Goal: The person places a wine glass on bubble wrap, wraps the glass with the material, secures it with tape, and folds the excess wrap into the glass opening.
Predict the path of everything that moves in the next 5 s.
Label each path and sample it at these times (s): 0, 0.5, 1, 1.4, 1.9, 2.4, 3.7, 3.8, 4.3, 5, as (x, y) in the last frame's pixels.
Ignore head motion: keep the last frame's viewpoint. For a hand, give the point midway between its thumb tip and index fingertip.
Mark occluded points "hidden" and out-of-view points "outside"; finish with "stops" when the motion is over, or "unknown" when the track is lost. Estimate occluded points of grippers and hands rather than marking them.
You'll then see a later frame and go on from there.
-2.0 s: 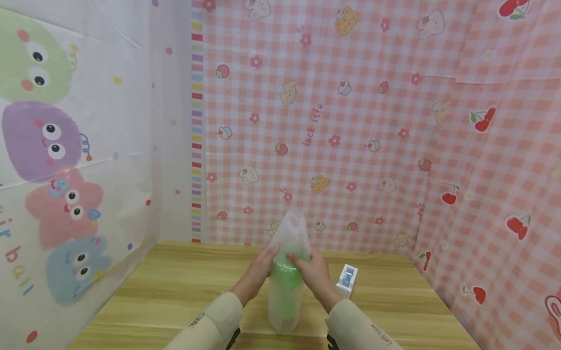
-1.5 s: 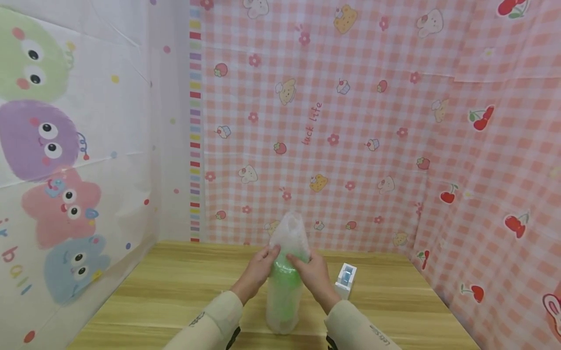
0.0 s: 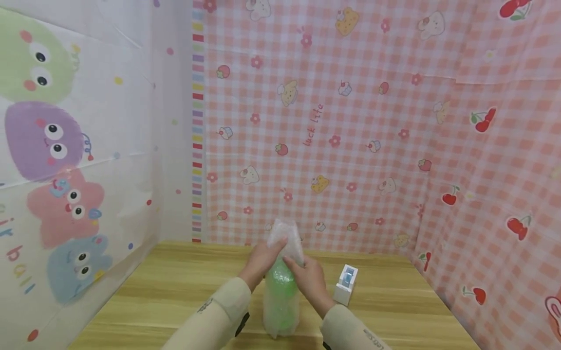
left hand: (279, 239) (278, 248) (279, 250) (281, 256) (288, 266) (287, 266) (286, 263) stops
right hand: (285, 255) (288, 255) (290, 254) (290, 255) (291, 255) (290, 257) (288, 267) (288, 266) (286, 271) (288, 265)

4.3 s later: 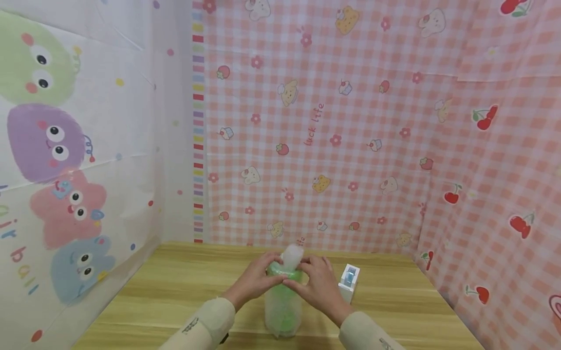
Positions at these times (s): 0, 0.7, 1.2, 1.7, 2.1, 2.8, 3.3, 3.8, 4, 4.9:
left hand: (285, 264) (286, 261) (282, 258) (285, 262) (286, 266) (283, 271) (285, 277) stops

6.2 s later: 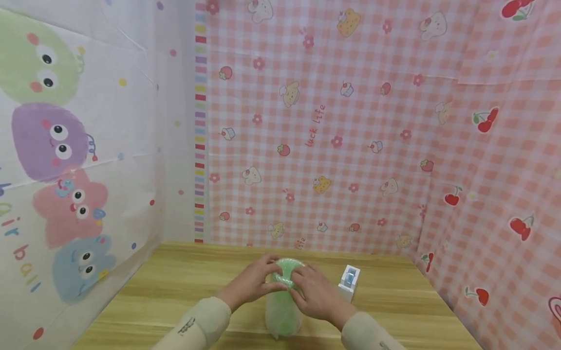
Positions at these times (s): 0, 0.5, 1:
left hand: (283, 278) (283, 277) (283, 267)

